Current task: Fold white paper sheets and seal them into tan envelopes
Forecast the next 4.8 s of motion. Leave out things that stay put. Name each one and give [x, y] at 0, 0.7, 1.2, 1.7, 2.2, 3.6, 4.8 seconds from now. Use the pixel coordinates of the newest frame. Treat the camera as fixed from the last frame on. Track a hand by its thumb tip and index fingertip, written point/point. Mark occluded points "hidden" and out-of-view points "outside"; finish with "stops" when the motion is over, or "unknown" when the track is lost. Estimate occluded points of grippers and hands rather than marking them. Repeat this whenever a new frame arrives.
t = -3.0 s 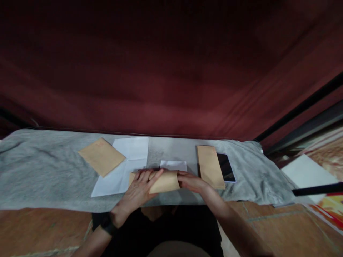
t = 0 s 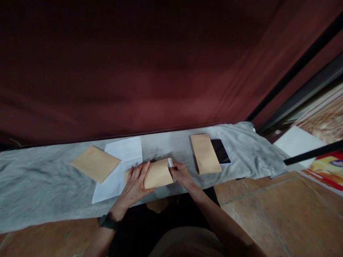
tan envelope: [151, 175] [152, 174] [155, 168] [158, 161] [164, 159] stops
left hand: [153, 186]/[148, 163] [153, 185]/[151, 163] [148, 182]/[140, 176] [165, 173]/[162, 174] [159, 168]/[158, 166] [172, 166]/[174, 157] [168, 183]/[172, 178]

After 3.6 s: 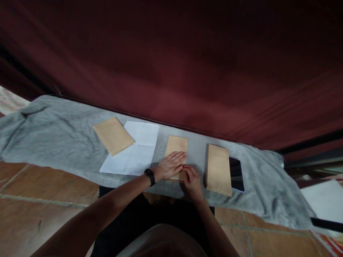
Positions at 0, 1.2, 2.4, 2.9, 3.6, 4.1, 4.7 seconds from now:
left hand: [182, 168]/[186, 158] [172, 183]/[178, 179] [171, 183]/[178, 179] [175, 174]/[179, 173] [185, 153]/[188, 145] [174, 173]/[179, 168] [168, 176]/[174, 172]
right hand: [186, 173]/[181, 169] [179, 161]/[178, 150] [180, 164]/[179, 154] [178, 186]/[176, 173] [181, 184]/[176, 178] [182, 179]/[179, 178] [175, 188]/[171, 179]

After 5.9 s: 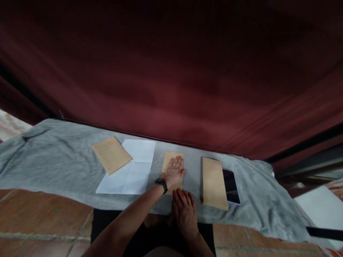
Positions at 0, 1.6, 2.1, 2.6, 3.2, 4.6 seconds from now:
tan envelope: [171, 172] [178, 164] [177, 173] [174, 175] stops
left hand: [184, 171]/[183, 161] [175, 181]/[174, 171] [176, 191]/[175, 184] unknown
right hand: [177, 203]/[173, 192] [182, 187]/[178, 186] [174, 193]/[168, 196] [179, 203]/[176, 191] [178, 205]/[175, 191] [184, 189]/[180, 182]

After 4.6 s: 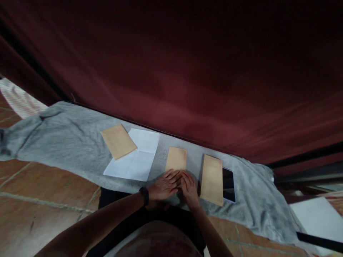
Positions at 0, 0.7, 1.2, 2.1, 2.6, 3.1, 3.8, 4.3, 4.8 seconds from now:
left hand: [178, 191]/[184, 181] [176, 207]/[182, 191] [179, 208]/[185, 192] [180, 208]/[184, 194] [180, 204]/[186, 191] [180, 174]/[183, 165] [184, 168]/[188, 160] [183, 180]/[188, 171] [178, 203]/[185, 189]
right hand: [184, 182]/[180, 174] [180, 163]/[181, 155] [176, 171]/[173, 163] [144, 170]/[141, 159] [182, 173]/[179, 165] [178, 197]/[175, 185] [183, 198]/[178, 188] [185, 200]/[179, 189] [188, 194]/[183, 185]

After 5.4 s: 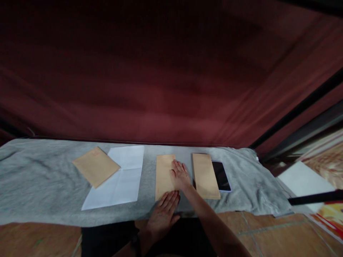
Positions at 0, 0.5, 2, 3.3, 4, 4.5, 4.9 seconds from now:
left hand: [179, 216]/[181, 198] [179, 213]/[180, 199] [177, 193]/[179, 181] [165, 219]/[166, 196] [164, 216]/[166, 196] [156, 203]/[162, 194] [153, 205]/[162, 199]
right hand: [172, 172]/[172, 163] [174, 181]/[172, 172] [181, 209]/[175, 198] [174, 205]/[174, 190] [167, 178]/[173, 167] [175, 185]/[177, 174] [174, 193]/[174, 182]

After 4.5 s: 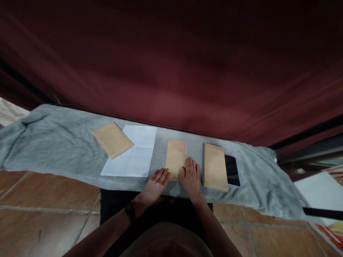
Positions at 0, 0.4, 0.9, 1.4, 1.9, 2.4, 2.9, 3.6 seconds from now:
left hand: [164, 182]/[170, 175] [162, 183]/[169, 179] [174, 176]/[178, 169] [187, 158]/[187, 149] [185, 170]/[186, 159] [182, 188]/[185, 175] [181, 197]/[187, 184] [180, 198]/[186, 185]
right hand: [184, 169]/[187, 160] [182, 177]/[183, 166] [183, 189]/[179, 177] [185, 189]/[179, 179] [186, 190]/[181, 180] [185, 170]/[182, 162] [183, 159]/[183, 151] [184, 167]/[183, 159]

